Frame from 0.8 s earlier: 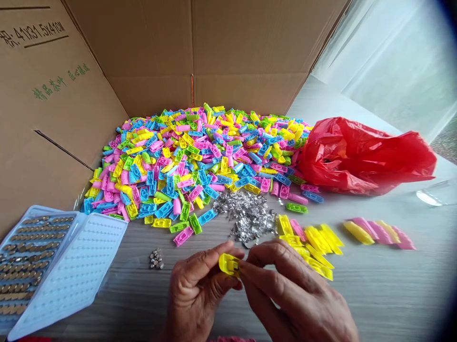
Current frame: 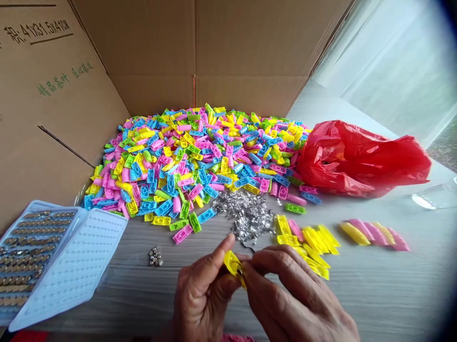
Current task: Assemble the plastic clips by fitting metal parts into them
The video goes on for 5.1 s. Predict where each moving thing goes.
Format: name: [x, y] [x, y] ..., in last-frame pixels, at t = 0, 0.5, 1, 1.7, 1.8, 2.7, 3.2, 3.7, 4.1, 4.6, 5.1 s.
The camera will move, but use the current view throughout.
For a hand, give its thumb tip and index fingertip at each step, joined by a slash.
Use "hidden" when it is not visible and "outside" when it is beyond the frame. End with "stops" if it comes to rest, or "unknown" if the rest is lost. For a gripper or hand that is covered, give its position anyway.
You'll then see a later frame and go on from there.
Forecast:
yellow plastic shell with metal insert: [233, 265] [232, 261] [228, 255] [220, 244] [221, 246] [241, 256] [227, 256] [175, 251] [154, 238] [158, 245] [180, 239]
small metal pin part: [241, 273] hidden hidden [231, 253] [232, 255] [253, 255] [239, 259] [185, 256] [163, 242] [167, 251] [187, 248]
left hand: [239, 281]/[232, 237] [237, 270]/[233, 232] [235, 266]/[231, 231] [218, 243]/[221, 227] [220, 240]/[224, 222] [251, 253]/[239, 256] [224, 267]/[223, 242] [172, 254]/[177, 237] [152, 244]/[154, 221] [157, 247]/[161, 226] [176, 241]/[176, 227]
right hand: [253, 282]/[235, 278] [255, 281]/[234, 267] [247, 274]/[232, 283] [254, 267]/[246, 243] [240, 269]/[235, 243] [249, 265]/[249, 258] [244, 278]/[238, 261] [212, 190]/[203, 196] [192, 199]/[190, 198] [197, 202]/[194, 200] [331, 240]/[326, 245]

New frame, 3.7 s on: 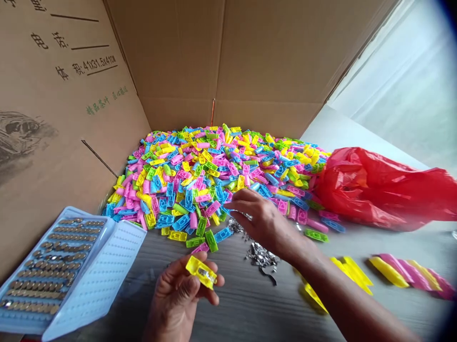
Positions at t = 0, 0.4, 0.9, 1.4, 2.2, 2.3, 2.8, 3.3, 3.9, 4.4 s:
yellow plastic shell with metal insert: [201, 272] [182, 256] [186, 264] [204, 259] [247, 278] [248, 278] [245, 275] [248, 278] [241, 274] [240, 279]
yellow plastic cover shell: hidden hidden hidden [327, 293] [329, 301] [332, 302] [308, 312] [305, 317] [305, 317] [309, 281]
small metal pin part: [212, 278] [192, 261] [195, 272] [210, 270] [258, 293] [258, 292] [254, 289] [258, 292] [251, 289] [249, 294]
left hand: [200, 276]/[202, 257] [180, 262]/[181, 238] [186, 267]/[187, 244] [201, 261]/[199, 245] [250, 281]/[243, 257] [251, 279]/[243, 257] [245, 277]/[240, 254] [250, 280]/[244, 256] [243, 277]/[238, 254] [240, 279]/[237, 257]
right hand: [233, 210]/[223, 214] [211, 216]/[208, 215] [218, 220]/[213, 217] [366, 278]/[360, 283] [326, 302]/[325, 303] [328, 302]/[330, 307] [308, 316]/[299, 317] [332, 321]/[309, 309] [313, 317]/[301, 311] [325, 273]/[300, 283]

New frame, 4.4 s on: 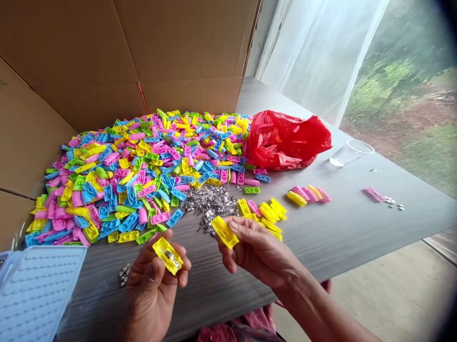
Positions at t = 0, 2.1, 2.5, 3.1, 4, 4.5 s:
yellow plastic shell with metal insert: [168, 256] [166, 256] [165, 258] [181, 261] [202, 245] [209, 248]
yellow plastic cover shell: [224, 232] [172, 252] [168, 254] [181, 258] [202, 244] [209, 247]
left hand: [164, 255]/[169, 237] [184, 266]/[173, 239] [185, 267]/[170, 235] [184, 271]/[174, 261] [205, 257]/[205, 236] [209, 252]/[212, 246]

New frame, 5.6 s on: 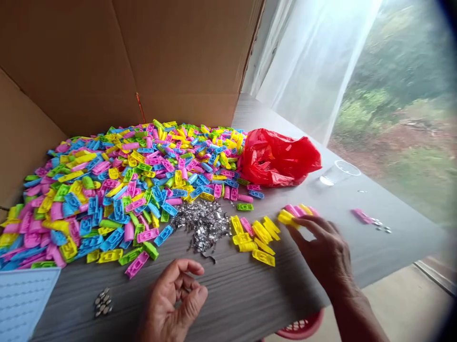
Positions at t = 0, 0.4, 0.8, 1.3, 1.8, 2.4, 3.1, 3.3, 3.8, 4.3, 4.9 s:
blue plastic shell: [164, 235] [164, 235] [164, 235] [166, 244] [148, 293] [139, 282] [145, 282] [148, 280] [162, 272] [164, 279] [164, 277]
small metal contact piece: hidden hidden hidden hidden hidden hidden [212, 237] [214, 235] [201, 253] [181, 280] [181, 275]
left hand: [203, 282]/[198, 273] [206, 317]/[208, 308] [176, 318]/[177, 315] [156, 301]/[156, 282] [140, 292]/[151, 277] [135, 281]/[141, 266] [141, 279]/[149, 264] [144, 276]/[151, 261] [156, 275]/[162, 256] [157, 283]/[160, 263] [157, 283]/[160, 262]
right hand: [291, 224]/[292, 221] [237, 231]/[230, 227] [180, 227]/[178, 235] [166, 248]/[164, 247] [204, 237]/[197, 235] [211, 231]/[212, 241] [213, 235]/[215, 245] [215, 236]/[213, 242] [200, 258]/[210, 258] [190, 283]/[183, 291] [189, 276]/[179, 284]

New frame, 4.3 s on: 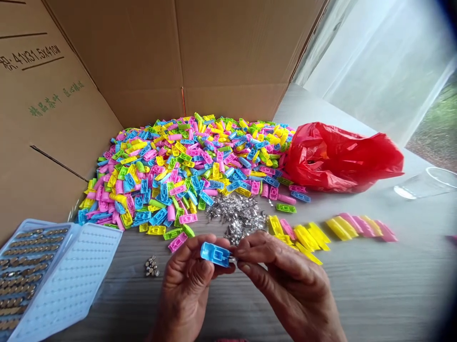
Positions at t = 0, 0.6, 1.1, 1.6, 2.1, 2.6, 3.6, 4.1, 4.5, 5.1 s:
blue plastic shell: [215, 255] [215, 252] [213, 249] [216, 248] [223, 252] [224, 256] [216, 251] [217, 251] [222, 251] [212, 266]
left hand: [212, 255]/[212, 239] [213, 255]/[212, 239] [212, 253]/[211, 237] [211, 248]/[209, 236] [218, 253]/[218, 240] [219, 256]/[220, 244] [222, 249]/[214, 241] [224, 250]/[218, 243] [223, 256]/[221, 235] [157, 288]/[157, 282]
right hand: [240, 264]/[238, 268] [236, 258]/[231, 261] [234, 254]/[227, 259] [234, 251]/[231, 257] [243, 256]/[240, 263] [243, 263]/[238, 269] [233, 271]/[232, 252] [228, 263]/[226, 249] [233, 259]/[232, 254] [225, 266]/[217, 261]

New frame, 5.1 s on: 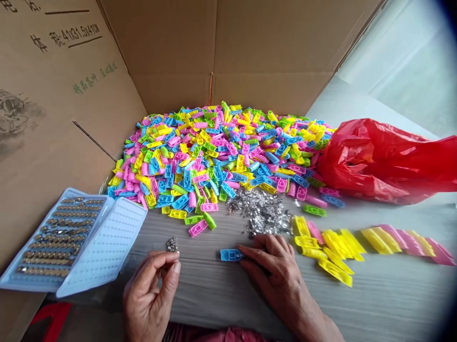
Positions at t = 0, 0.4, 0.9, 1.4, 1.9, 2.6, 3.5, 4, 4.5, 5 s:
silver button cell stack: hidden hidden [175, 257] [162, 294] [150, 291] [150, 287] [171, 297] [151, 290] [166, 295] [219, 287]
silver button cell: hidden hidden hidden hidden hidden [177, 251] [177, 251] [176, 254] [182, 289] [246, 291]
left hand: [180, 265]/[180, 260] [151, 275]/[154, 272] [146, 281]/[148, 276] [159, 286]/[174, 296] [146, 287]/[156, 293] [147, 287]/[158, 284] [168, 298]/[177, 296] [154, 287]/[154, 297] [169, 293]/[173, 300] [221, 287]/[224, 290]
right hand: [244, 257]/[236, 250] [236, 261]/[231, 249] [176, 259]/[179, 265] [160, 295]/[161, 297] [172, 260]/[172, 262] [172, 267]/[170, 277] [175, 296]/[171, 295] [181, 250]/[188, 264] [187, 293]/[185, 292] [244, 287]/[248, 300]

